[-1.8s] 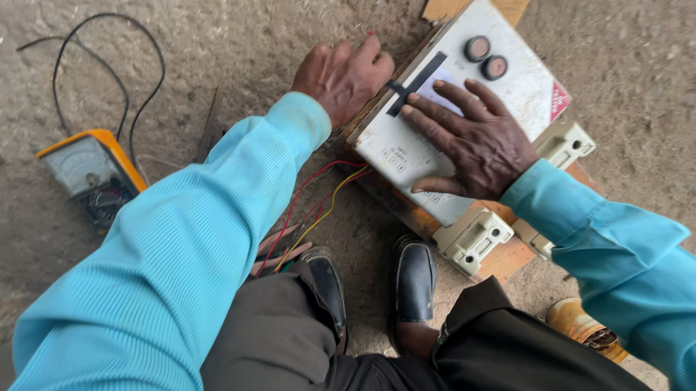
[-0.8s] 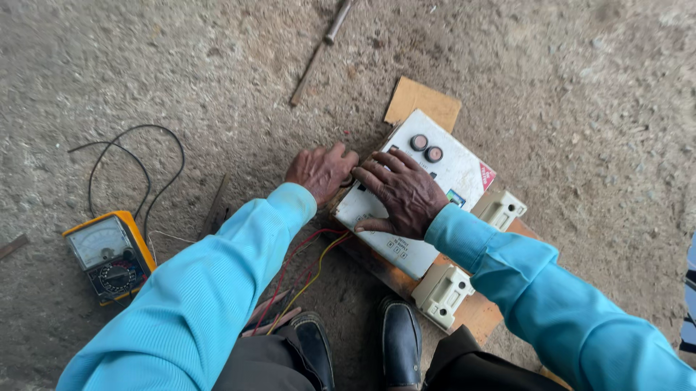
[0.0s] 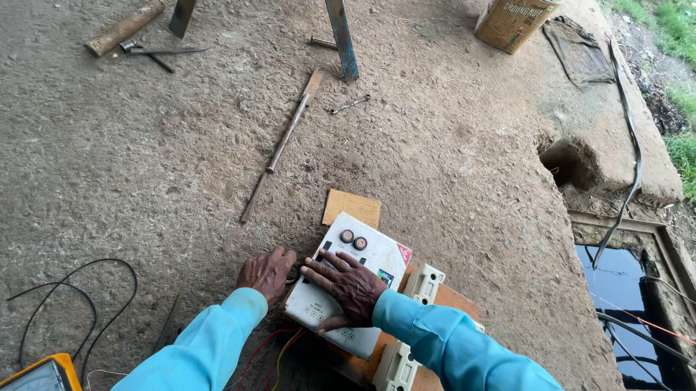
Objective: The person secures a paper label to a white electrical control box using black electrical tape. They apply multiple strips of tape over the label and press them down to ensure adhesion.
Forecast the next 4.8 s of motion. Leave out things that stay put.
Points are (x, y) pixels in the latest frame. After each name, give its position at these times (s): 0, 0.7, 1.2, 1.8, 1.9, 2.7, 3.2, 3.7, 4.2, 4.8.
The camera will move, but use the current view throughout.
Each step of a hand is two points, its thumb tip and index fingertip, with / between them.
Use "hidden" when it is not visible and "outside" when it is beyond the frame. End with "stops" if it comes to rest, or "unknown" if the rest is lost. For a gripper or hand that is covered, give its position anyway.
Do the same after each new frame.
right hand: (320, 340)/(304, 268) (325, 333)/(314, 265) (346, 333)/(333, 271) (356, 345)/(345, 282) (352, 341)/(346, 279) (346, 339)/(336, 283) (315, 332)/(300, 267) (314, 329)/(298, 267) (347, 347)/(345, 282) (342, 348)/(338, 285)

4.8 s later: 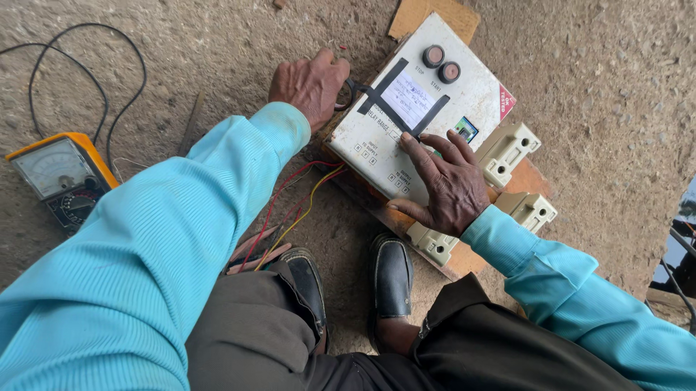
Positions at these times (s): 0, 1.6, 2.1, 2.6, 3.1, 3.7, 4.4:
black electrical tape roll: (345, 96) (347, 80) (347, 80) (347, 80) (352, 87) hidden hidden
large white-handled scissors: hidden (218, 195) (222, 199) (239, 200) (292, 171) (300, 162) (294, 161)
left hand: (323, 81)/(331, 77) (213, 235)/(202, 220) (209, 239)/(198, 231) (228, 246)/(217, 235) (272, 210)/(267, 204) (282, 199)/(275, 194) (277, 201)/(268, 191)
right hand: (391, 208)/(407, 134) (454, 94)/(462, 59) unknown

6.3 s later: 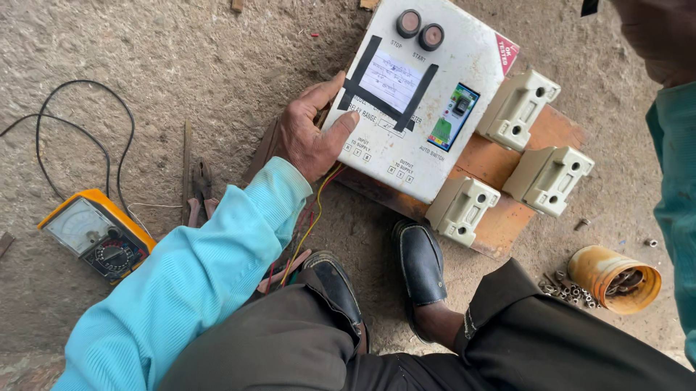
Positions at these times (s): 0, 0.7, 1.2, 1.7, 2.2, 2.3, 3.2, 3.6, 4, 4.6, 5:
black electrical tape roll: hidden (543, 165) (595, 231) (567, 186) (584, 195) (579, 197) (489, 105) (407, 54) (406, 57) hidden hidden
left hand: (351, 120)/(343, 82) (504, 161)/(543, 98) (538, 203)/(551, 137) (534, 188)/(543, 125) (545, 190)/(555, 137) (546, 191)/(552, 146) (470, 87)/(464, 80) (396, 35)/(407, 29) (402, 42)/(399, 38) (402, 51)/(403, 39) (405, 52)/(411, 41)
right hand: (544, 7)/outside (593, 186)/(574, 131) outside/(593, 169) (691, 222)/(597, 177) (672, 222)/(614, 194) (652, 214)/(610, 204) (545, 138)/(533, 150) (466, 90)/(464, 99) (446, 88)/(446, 93) (438, 89)/(444, 91) (433, 92)/(442, 93)

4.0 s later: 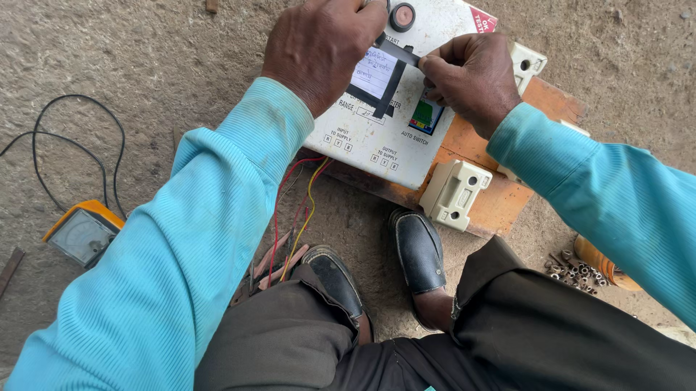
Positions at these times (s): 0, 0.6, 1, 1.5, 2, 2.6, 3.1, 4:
black electrical tape roll: (377, 36) hidden hidden hidden (366, 44) (364, 40) (349, 32) (313, 32)
left hand: (367, 21)/(363, 17) (372, 30)/(370, 18) (374, 31)/(379, 18) (378, 31)/(365, 30) (354, 31)/(362, 17) (351, 33)/(357, 20) (336, 25)/(339, 18) (300, 25)/(301, 19)
right hand: (427, 63)/(429, 68) (419, 65)/(427, 66) (415, 68)/(426, 69) (413, 70)/(434, 70) (413, 69)/(432, 70) (404, 68)/(433, 67) stops

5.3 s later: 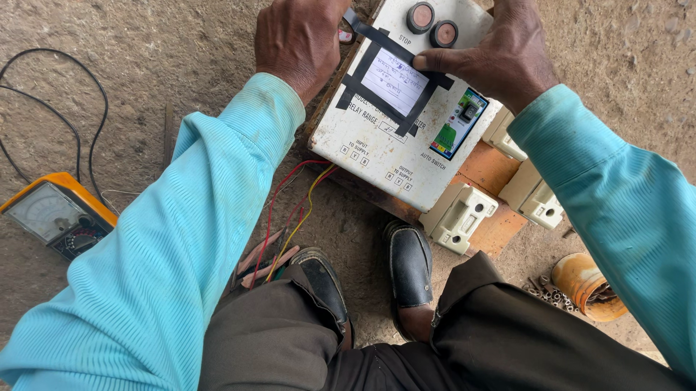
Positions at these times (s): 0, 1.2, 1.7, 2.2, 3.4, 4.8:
black electrical tape roll: (346, 27) (345, 32) (341, 36) (339, 36) (333, 25) (331, 25)
large white-handled scissors: hidden hidden hidden hidden (221, 189) (281, 150)
left hand: (337, 15)/(343, 2) (348, 21)/(341, 9) (328, 16)/(329, 13) (326, 20)/outside (195, 164)/(199, 151) (267, 214)/(264, 200)
right hand: (427, 64)/outside (378, 37)/outside (368, 41)/outside (373, 29)/outside outside (298, 14)/outside

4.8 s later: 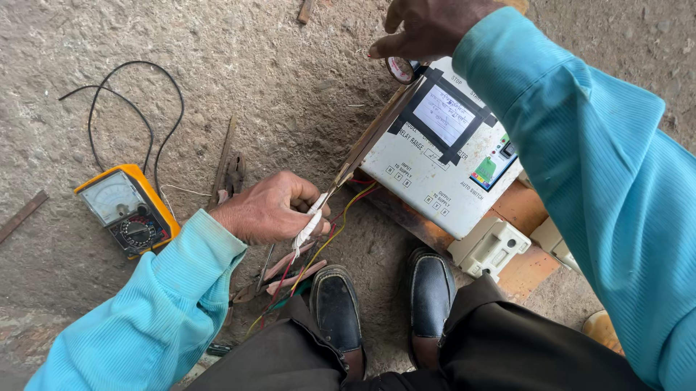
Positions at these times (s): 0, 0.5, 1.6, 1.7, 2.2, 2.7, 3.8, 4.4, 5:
black electrical tape roll: (403, 66) (407, 68) hidden hidden (639, 73) (632, 81) (628, 93) (637, 104) (634, 117)
large white-handled scissors: (346, 174) (353, 163) (293, 173) (299, 171) hidden hidden hidden hidden hidden
left hand: (328, 232)/(322, 218) (339, 210)/(334, 205) (276, 202)/(270, 202) (287, 187)/(282, 191) (433, 100)/(435, 69) (452, 75)/(440, 102) (491, 108)/(468, 28) (497, 103)/(470, 40) (488, 117)/(482, 54)
right hand: (377, 54)/(396, 23) (389, 67)/(386, 47) unknown

